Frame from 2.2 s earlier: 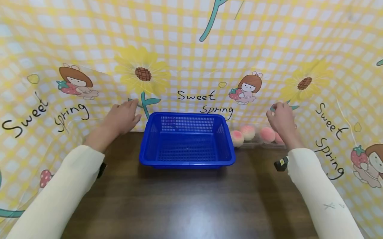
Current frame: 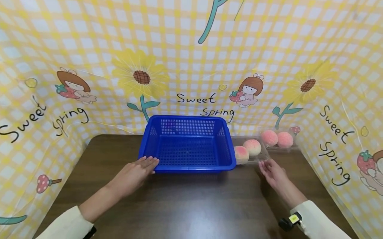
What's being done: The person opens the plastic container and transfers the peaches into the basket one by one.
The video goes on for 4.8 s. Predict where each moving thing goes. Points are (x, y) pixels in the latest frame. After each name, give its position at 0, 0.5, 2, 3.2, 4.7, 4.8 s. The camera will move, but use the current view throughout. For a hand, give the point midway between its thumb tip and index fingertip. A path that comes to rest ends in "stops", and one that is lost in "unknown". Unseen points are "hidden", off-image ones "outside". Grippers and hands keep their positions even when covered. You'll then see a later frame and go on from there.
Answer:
clear plastic clamshell container: (250, 151) (253, 164) (255, 172) (219, 197) (198, 196) (198, 196)
pink speckled peach: (252, 147) (257, 159) (259, 167) (227, 191) (206, 189) (206, 189)
yellow peach with a pink patch: (241, 155) (244, 167) (246, 175) (209, 200) (188, 200) (190, 200)
left hand: (148, 166) (152, 166) (228, 177) (187, 202) (178, 192) (185, 195)
right hand: (258, 158) (264, 172) (264, 165) (235, 191) (216, 193) (216, 196)

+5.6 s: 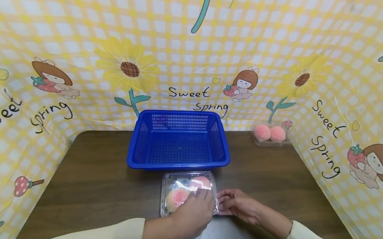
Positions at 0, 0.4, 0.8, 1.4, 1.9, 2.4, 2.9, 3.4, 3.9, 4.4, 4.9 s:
pink speckled peach: (200, 185) (201, 186) (200, 185) (200, 185) (201, 184) (200, 184) (200, 184) (200, 184) (194, 185) (183, 183) (176, 184)
yellow peach with a pink patch: (178, 200) (178, 200) (178, 200) (178, 200) (179, 198) (179, 197) (179, 197) (182, 204) (184, 210) (189, 208) (192, 205)
left hand: (201, 206) (199, 202) (200, 202) (201, 202) (203, 202) (202, 201) (202, 197) (191, 201) (177, 211) (183, 214) (189, 210)
right hand: (211, 201) (211, 201) (210, 200) (210, 201) (210, 201) (209, 201) (210, 198) (214, 191) (214, 189) (211, 196) (201, 206)

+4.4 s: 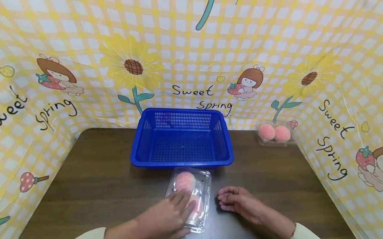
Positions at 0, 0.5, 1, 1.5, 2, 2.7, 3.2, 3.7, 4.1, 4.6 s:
clear plastic clamshell container: (189, 199) (188, 197) (187, 197) (186, 197) (186, 196) (192, 200) (187, 202) (177, 203) stops
pink speckled peach: (186, 183) (179, 183) (181, 181) (181, 181) (181, 181) (185, 187) (190, 188) (192, 188) stops
yellow peach with a pink patch: (192, 207) (195, 204) (194, 203) (194, 203) (193, 203) (198, 211) (203, 213) stops
left hand: (186, 214) (191, 209) (187, 205) (189, 205) (189, 204) (185, 212) unknown
right hand: (214, 196) (204, 205) (203, 208) (202, 208) (202, 210) (208, 216) (213, 218) (216, 215) (217, 216) (220, 205)

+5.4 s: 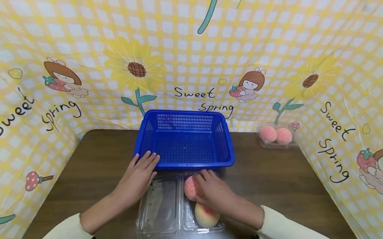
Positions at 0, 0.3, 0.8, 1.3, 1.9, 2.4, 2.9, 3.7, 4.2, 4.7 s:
pink speckled peach: (194, 188) (194, 188) (192, 189) (191, 187) (196, 181) (205, 161) (204, 140) (194, 115) (189, 109) (178, 111)
right hand: (187, 186) (184, 186) (185, 188) (185, 185) (191, 182) (196, 160) (197, 139) (188, 114) (182, 108) (171, 111)

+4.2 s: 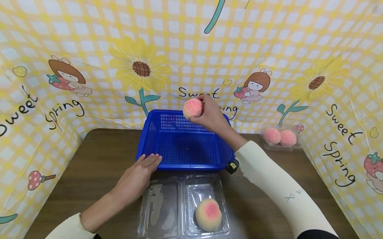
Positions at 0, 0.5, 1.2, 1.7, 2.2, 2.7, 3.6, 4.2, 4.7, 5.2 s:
pink speckled peach: (193, 110) (182, 112) (170, 118) (163, 125) (160, 129) (161, 133) (164, 132) stops
right hand: (186, 109) (175, 111) (162, 118) (157, 124) (154, 128) (154, 131) (163, 122) (184, 136) (198, 160) (201, 194)

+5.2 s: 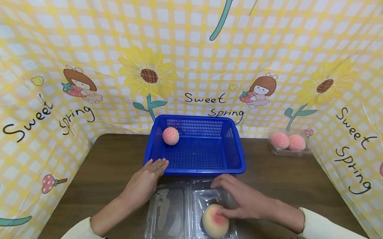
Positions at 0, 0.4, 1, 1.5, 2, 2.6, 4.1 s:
yellow peach with a pink patch: (215, 221) (215, 221) (215, 222) (214, 220) (213, 218) (214, 204) (212, 171)
right hand: (208, 199) (212, 216) (207, 219) (206, 218) (205, 216) (207, 202) (204, 170)

